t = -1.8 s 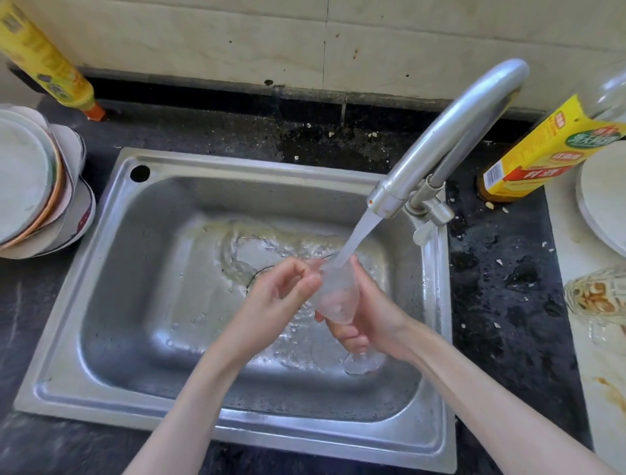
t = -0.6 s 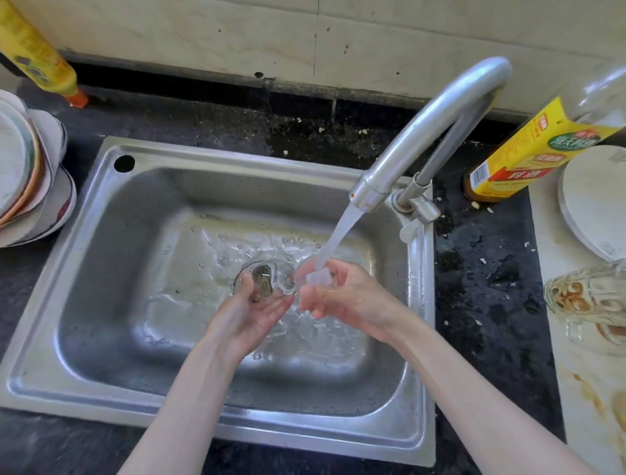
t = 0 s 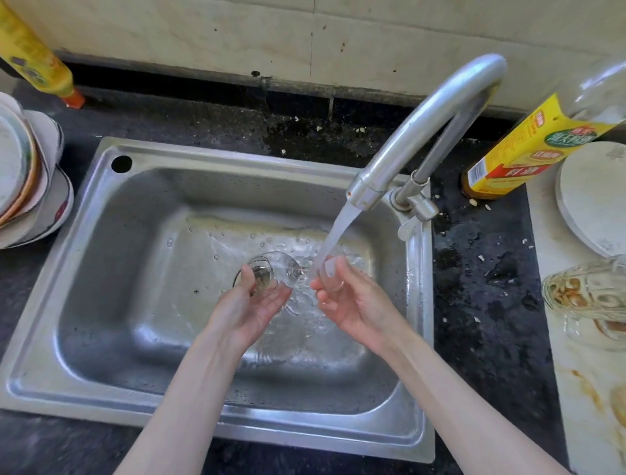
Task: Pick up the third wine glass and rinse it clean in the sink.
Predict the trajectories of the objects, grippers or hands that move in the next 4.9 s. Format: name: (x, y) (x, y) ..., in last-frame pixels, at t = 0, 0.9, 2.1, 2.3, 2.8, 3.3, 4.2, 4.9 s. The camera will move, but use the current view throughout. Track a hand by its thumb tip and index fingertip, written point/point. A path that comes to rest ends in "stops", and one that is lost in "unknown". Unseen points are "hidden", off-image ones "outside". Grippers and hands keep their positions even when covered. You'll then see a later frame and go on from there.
small clear wine glass: (291, 274) (298, 272) (327, 269) (333, 265) (340, 246) (347, 245) (340, 269) (410, 368)
metal faucet handle: (417, 217) (417, 217) (417, 217) (417, 217) (429, 207) stops
left hand: (254, 265)/(264, 276) (310, 262)/(290, 228) (364, 295)/(334, 237) (369, 294)/(339, 232) (371, 273)/(349, 211) (374, 276)/(356, 212) (344, 306)/(322, 257) (307, 392)/(324, 312)
right hand: (331, 254)/(314, 261) (316, 287)/(310, 286) (391, 237)/(386, 233) (390, 238)/(387, 235) (443, 205)/(427, 204) (424, 242)/(406, 245) (391, 223)/(383, 227) (418, 354)/(407, 333)

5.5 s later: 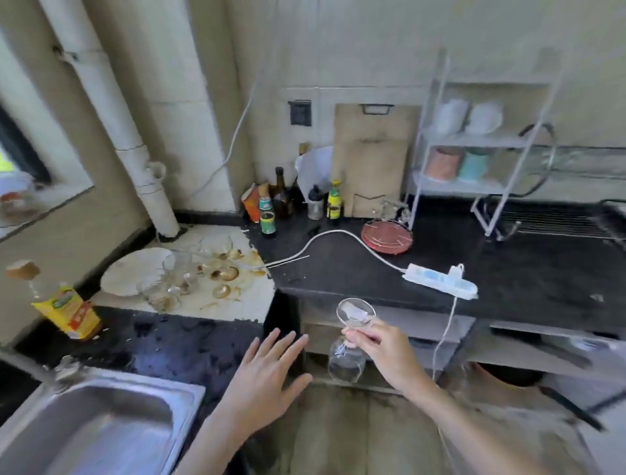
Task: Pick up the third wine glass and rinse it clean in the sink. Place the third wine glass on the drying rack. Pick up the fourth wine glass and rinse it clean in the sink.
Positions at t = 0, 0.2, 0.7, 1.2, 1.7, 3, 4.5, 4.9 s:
small clear wine glass: (350, 345) (488, 360) outside outside outside (614, 153) hidden hidden
left hand: (312, 369)/(306, 337) (438, 371)/(418, 355) outside outside outside/(620, 157) (604, 188)/(607, 163) (463, 345)/(417, 331) (350, 306)/(306, 298)
right hand: (348, 335)/(342, 335) (487, 356)/(479, 356) outside outside outside (616, 150)/(610, 147) (472, 307)/(426, 287) (332, 278)/(305, 257)

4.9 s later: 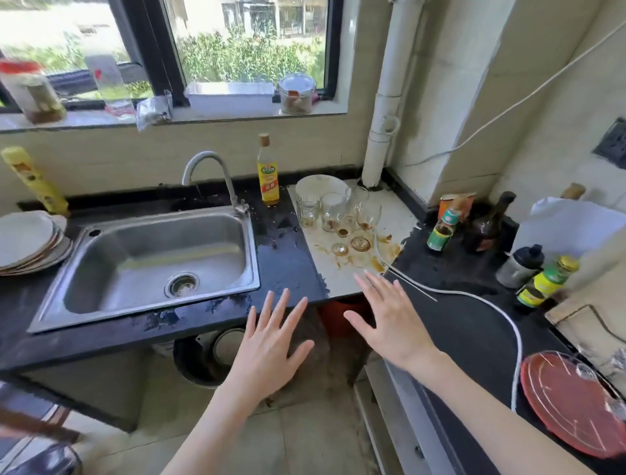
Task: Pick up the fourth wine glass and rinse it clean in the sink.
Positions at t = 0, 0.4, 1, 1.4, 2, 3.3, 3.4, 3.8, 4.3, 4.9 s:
small stained wine glass: (342, 235) (342, 235) (342, 235) (303, 229) (205, 244) (204, 247) (204, 246) (204, 251) (206, 270) (206, 250)
metal faucet handle: (243, 208) (243, 208) (243, 208) (243, 208) (243, 208) (234, 203) (234, 203) (233, 201) stops
left hand: (315, 341)/(306, 293) (298, 243)/(297, 220) (306, 227)/(299, 215) (295, 238)/(283, 214) (207, 245)/(196, 223) (202, 235)/(193, 225) (203, 235)/(194, 225) (203, 237)/(194, 229) (199, 245)/(204, 258) (199, 229)/(199, 232)
right hand: (344, 307)/(354, 269) (331, 234)/(341, 215) (340, 228)/(336, 210) (295, 217)/(293, 202) (188, 228)/(195, 214) (231, 213)/(234, 205) (230, 214)/(234, 206) (229, 219)/(234, 206) (205, 244)/(208, 251) (203, 232)/(203, 240)

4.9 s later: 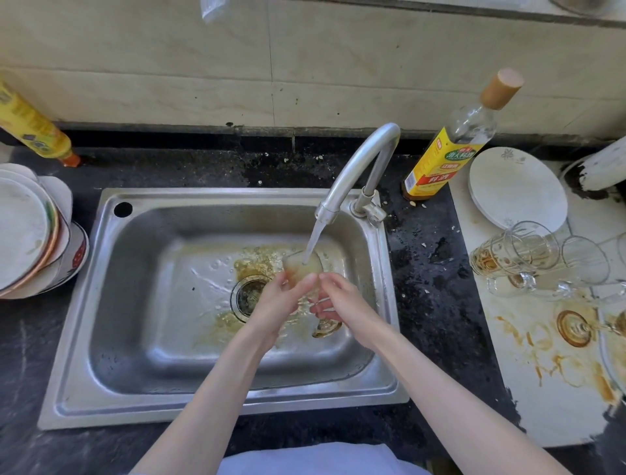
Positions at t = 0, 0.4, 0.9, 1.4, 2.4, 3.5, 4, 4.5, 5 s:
small stained wine glass: (308, 282) (311, 276) (311, 282) (312, 284) (311, 294) (316, 291) stops
left hand: (317, 276)/(309, 269) (322, 253)/(312, 251) (302, 268)/(307, 255) (302, 271)/(295, 261) (301, 284)/(297, 264) (315, 279)/(306, 256) (325, 273)/(315, 252) (306, 275)/(305, 257) (306, 272)/(303, 258)
right hand: (319, 275)/(311, 277) (326, 253)/(289, 283) (324, 256)/(300, 268) (319, 255)/(297, 276) (318, 263)/(300, 283) (330, 257)/(292, 302) (333, 251)/(319, 303) (335, 259)/(315, 304) (325, 253)/(301, 301)

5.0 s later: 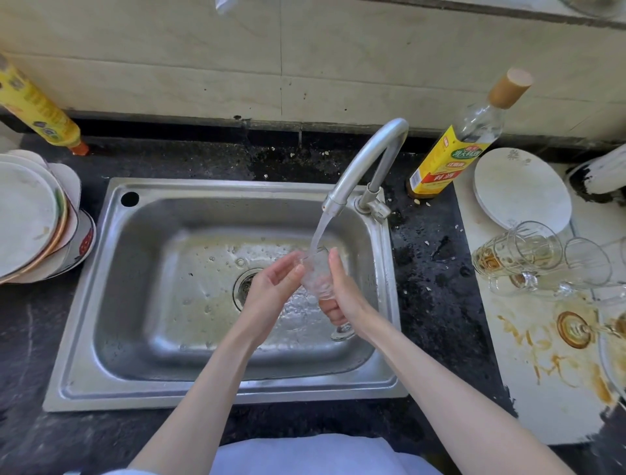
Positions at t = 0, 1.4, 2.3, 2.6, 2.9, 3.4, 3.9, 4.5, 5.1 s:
small stained wine glass: (323, 283) (327, 271) (327, 271) (324, 269) (326, 275) (319, 271) (325, 275) stops
left hand: (310, 265)/(307, 251) (323, 293)/(339, 290) (311, 288)/(330, 290) (320, 272)/(310, 264) (311, 288)/(313, 286) (313, 278)/(306, 273) (318, 280)/(313, 274) (316, 298)/(319, 295) (319, 288)/(309, 279)
right hand: (330, 247)/(305, 293) (330, 237)/(309, 266) (327, 228)/(300, 260) (314, 242)/(302, 247) (322, 236)/(292, 268) (308, 252)/(298, 259) (311, 247)/(304, 253) (329, 241)/(297, 270) (317, 253)/(300, 260)

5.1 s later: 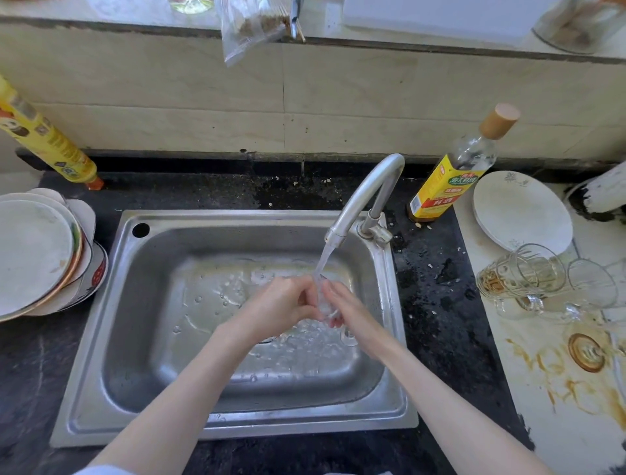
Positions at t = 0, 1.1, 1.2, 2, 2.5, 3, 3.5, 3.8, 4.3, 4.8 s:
small stained wine glass: (328, 305) (326, 296) (323, 296) (325, 304) (316, 300) (316, 295) (306, 285) (308, 279) (294, 280) (295, 281)
left hand: (324, 316)/(313, 307) (320, 297)/(310, 290) (320, 300)/(307, 292) (320, 305)/(321, 278) (324, 309)/(318, 275) (327, 307)/(316, 271) (310, 254)/(317, 271) (305, 241)/(314, 262) (279, 248)/(298, 272) (279, 247)/(299, 274)
right hand: (321, 280)/(305, 287) (336, 261)/(299, 289) (334, 258)/(294, 279) (337, 286)/(305, 301) (333, 285)/(316, 294) (334, 284)/(310, 282) (310, 285)/(301, 316) (309, 296)/(309, 305) (313, 264)/(298, 277) (298, 299)/(294, 279)

